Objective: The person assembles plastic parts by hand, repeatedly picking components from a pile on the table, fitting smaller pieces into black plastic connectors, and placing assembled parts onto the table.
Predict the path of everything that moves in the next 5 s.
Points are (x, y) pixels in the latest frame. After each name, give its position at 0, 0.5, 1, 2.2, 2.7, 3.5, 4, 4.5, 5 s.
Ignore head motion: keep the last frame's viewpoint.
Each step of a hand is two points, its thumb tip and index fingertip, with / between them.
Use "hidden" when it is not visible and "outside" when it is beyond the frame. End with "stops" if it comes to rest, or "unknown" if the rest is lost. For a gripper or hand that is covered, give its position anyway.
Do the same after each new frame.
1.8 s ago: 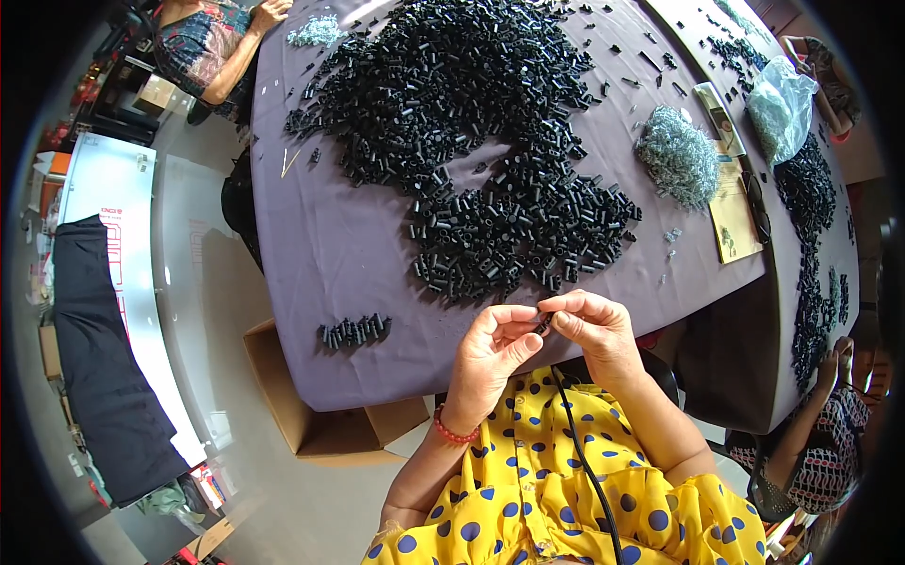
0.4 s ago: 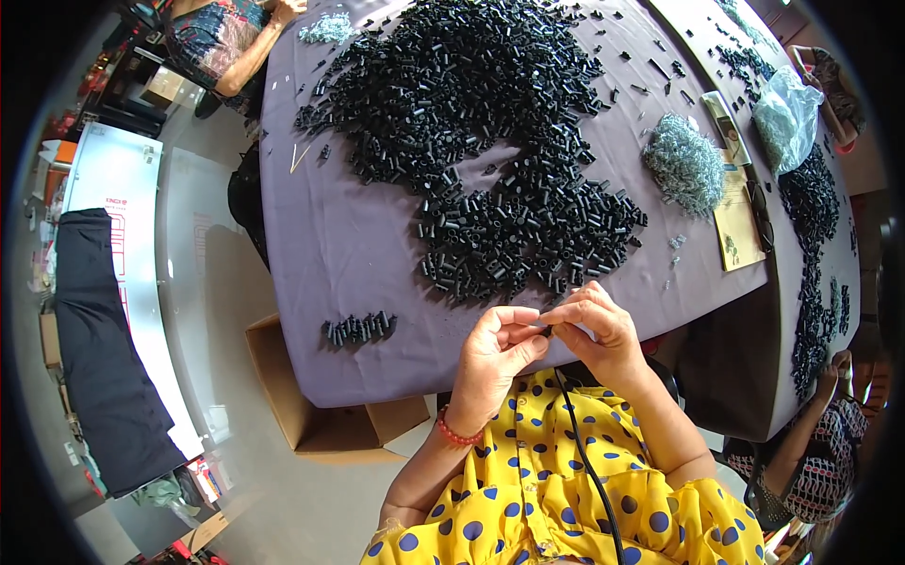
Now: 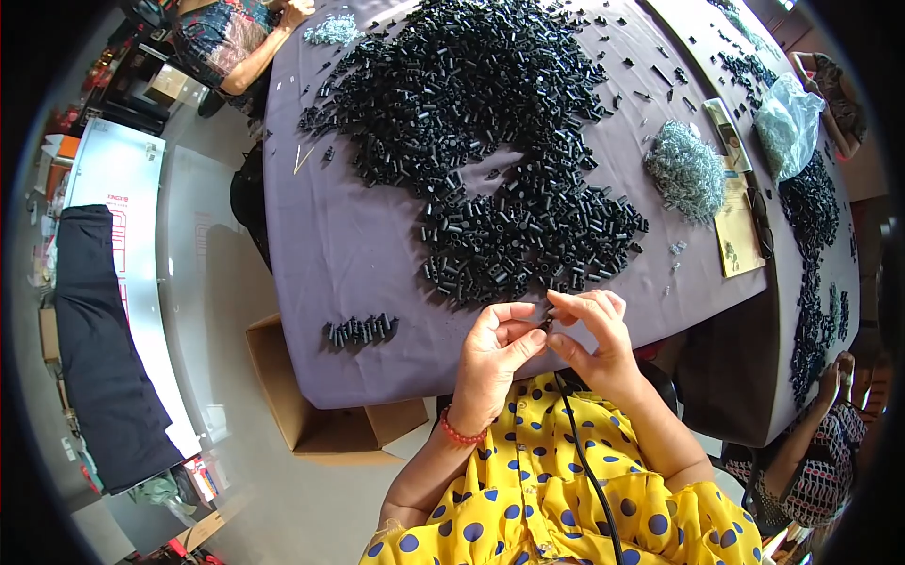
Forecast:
black plastic connector assembly: (546, 322) (546, 330) (542, 334) (543, 347) hidden hidden hidden hidden hidden
left hand: (538, 331)/(529, 308) (534, 331)/(534, 309) (528, 327)/(532, 309) (530, 338)/(535, 314) (533, 343)/(540, 322) (408, 311)/(391, 302) (387, 314)/(378, 309) (307, 315)/(282, 310) (340, 324)/(333, 314)
right hand: (550, 340)/(553, 299) (542, 344)/(550, 312) (539, 346)/(547, 315) (530, 362)/(538, 321) (534, 365)/(538, 339) (549, 340)/(532, 327) (557, 333)/(541, 322) (562, 327)/(550, 321) (542, 323)/(519, 300)

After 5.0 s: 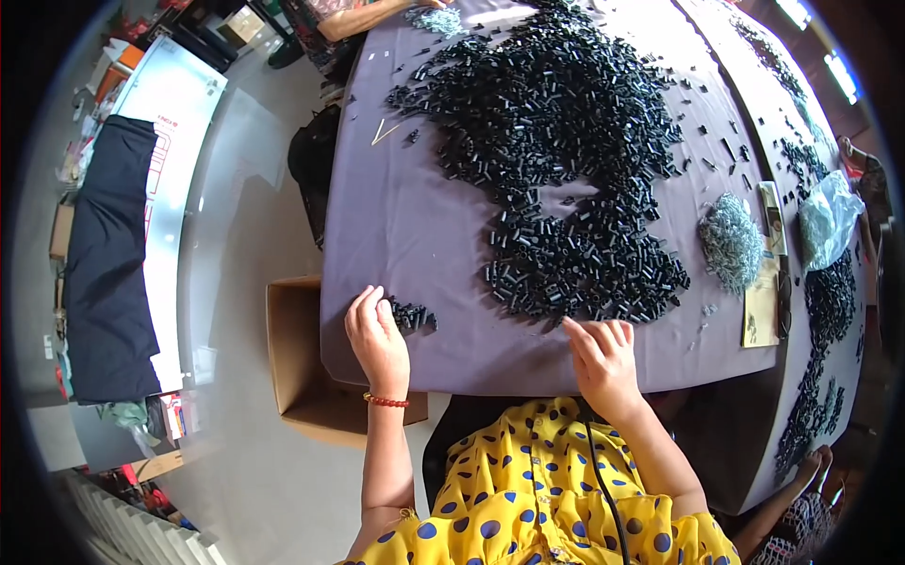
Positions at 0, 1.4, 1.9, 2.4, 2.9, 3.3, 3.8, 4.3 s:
left hand: (383, 302)/(378, 290) (464, 315)/(467, 300) (431, 325)/(433, 309) (518, 298)/(514, 279) (540, 287)/(541, 273) (577, 257)/(582, 243) (547, 289)/(550, 275) (563, 349)/(571, 342)
right hand: (579, 348)/(566, 322) (597, 357)/(583, 335) (600, 360)/(585, 340) (573, 361)/(556, 334) (593, 350)/(582, 323) (601, 360)/(595, 338) (603, 341)/(606, 309) (670, 340)/(681, 327)

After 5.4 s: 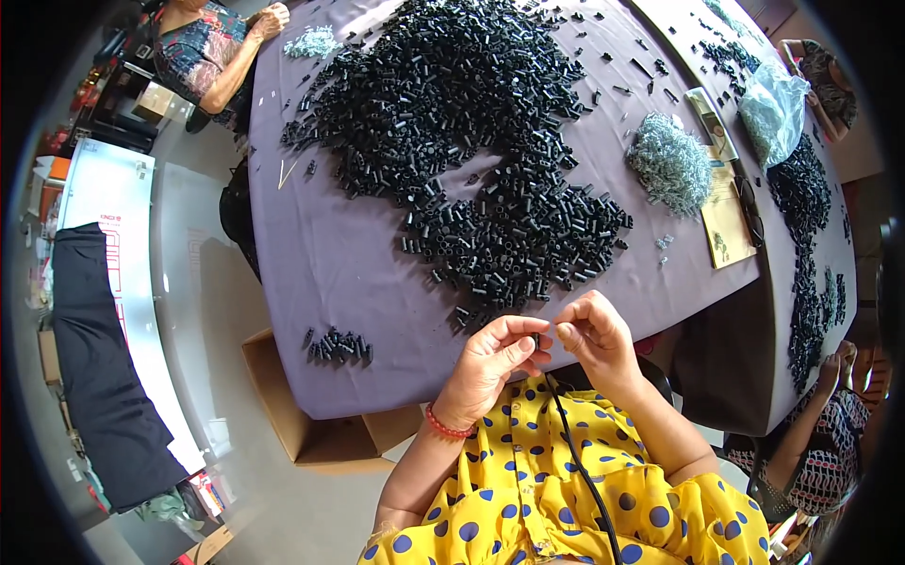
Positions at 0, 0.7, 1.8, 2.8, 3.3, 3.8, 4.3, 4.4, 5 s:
black plastic connector: (534, 340) (537, 339) (523, 345) (512, 344) stops
left hand: (526, 338)/(539, 319) (527, 332)/(541, 320) (512, 339)/(524, 326) (502, 339)/(516, 325) (500, 337)/(513, 322) stops
right hand: (558, 329)/(564, 325) (548, 331)/(549, 325) (550, 329)/(539, 315) (578, 322)/(554, 294) (569, 317)/(546, 281) (570, 298)/(549, 256) (571, 289)/(550, 256) (566, 278)/(543, 240) (552, 307)/(525, 273)

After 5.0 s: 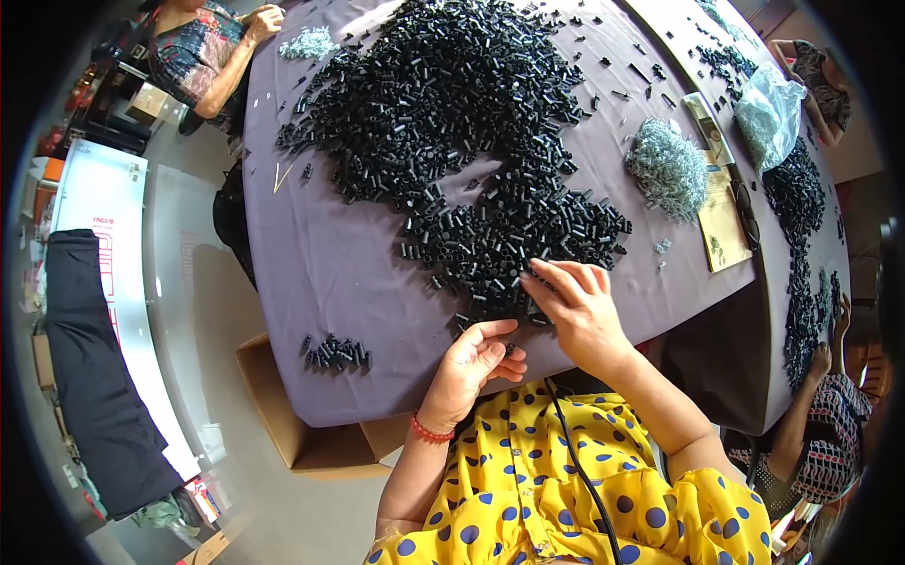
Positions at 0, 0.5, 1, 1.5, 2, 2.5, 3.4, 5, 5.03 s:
left hand: (498, 343)/(512, 324) (498, 342)/(512, 325) (497, 343)/(504, 314) (495, 343)/(497, 308) (502, 347)/(509, 322) (500, 351)/(508, 327) (505, 348)/(513, 325) stops
right hand: (552, 312)/(525, 279) (563, 315)/(533, 285) (590, 334)/(567, 305) (583, 329)/(570, 303) (547, 284)/(545, 272) (539, 285)/(533, 275) (539, 322)/(531, 310) (540, 334)/(531, 327) (540, 334)/(531, 327)

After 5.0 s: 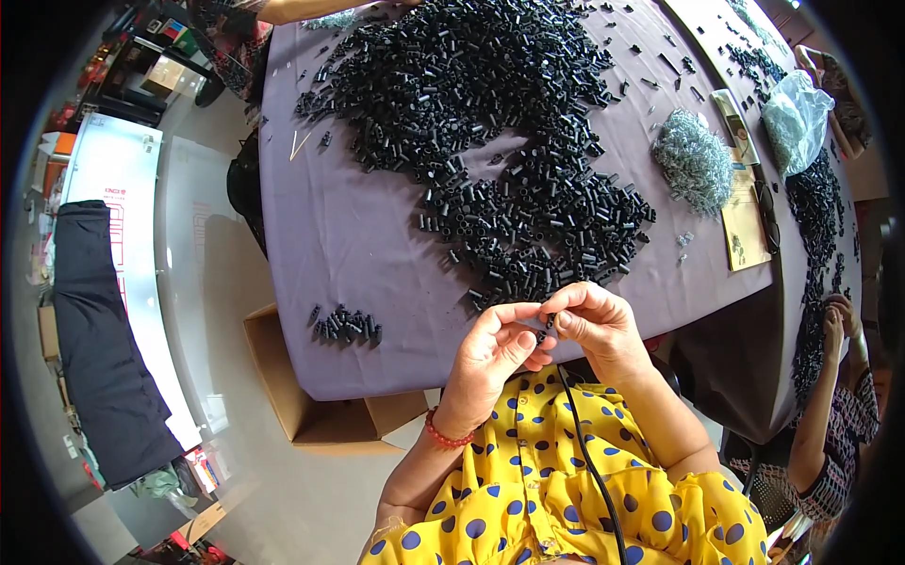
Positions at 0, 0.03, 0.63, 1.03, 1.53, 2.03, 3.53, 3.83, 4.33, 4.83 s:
black plastic connector: (540, 336) (540, 336) (540, 336) (540, 334) (540, 336) (541, 335) (541, 318) (547, 315) (548, 322) (545, 323)
left hand: (527, 331)/(535, 309) (527, 332)/(535, 310) (526, 331)/(536, 309) (527, 330)/(536, 308) (528, 331)/(534, 309) (528, 331)/(535, 309) (530, 317)/(529, 296) (531, 310)/(533, 292) (532, 316)/(530, 289) (534, 318)/(532, 291)
right hand: (559, 317)/(550, 309) (559, 316)/(550, 309) (556, 318)/(548, 311) (554, 320)/(544, 313) (558, 317)/(549, 309) (555, 319)/(546, 314) (553, 318)/(546, 302) (539, 335)/(542, 294) stops

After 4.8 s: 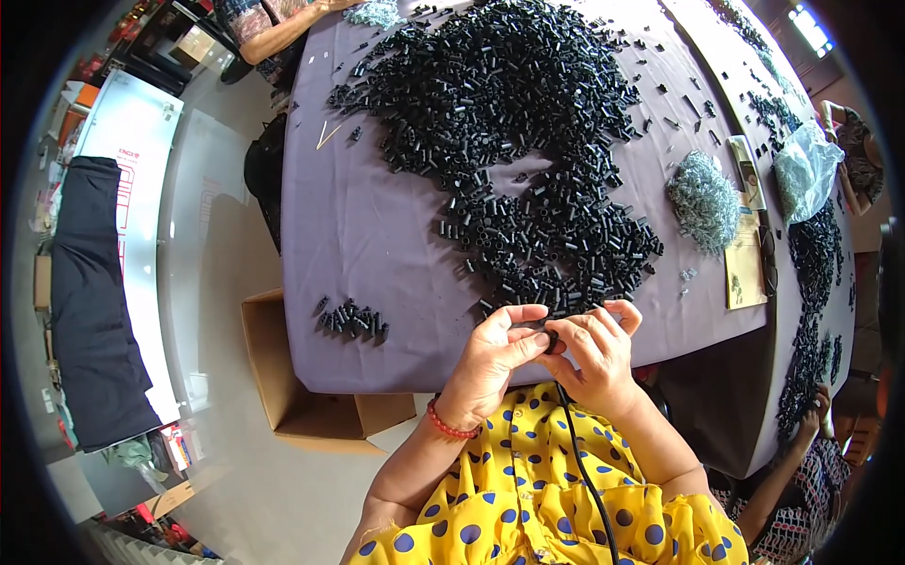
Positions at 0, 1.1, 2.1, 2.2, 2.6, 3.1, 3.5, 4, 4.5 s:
small metal spring: hidden hidden hidden hidden hidden hidden hidden (681, 293) (658, 303)
left hand: (540, 333)/(540, 308) (484, 337)/(463, 306) (492, 318)/(476, 300) (493, 316)/(480, 300) (503, 322)/(499, 308) (520, 281)/(515, 271) (504, 295)/(518, 297) (560, 338)/(568, 335) (576, 347)/(581, 344)
right hand: (542, 354)/(552, 322) (536, 353)/(536, 315) (563, 358)/(556, 344) (566, 355)/(559, 339) (563, 326)/(553, 307) (573, 347)/(561, 331) (584, 330)/(572, 301) (687, 300)/(693, 296) (659, 306)/(666, 305)

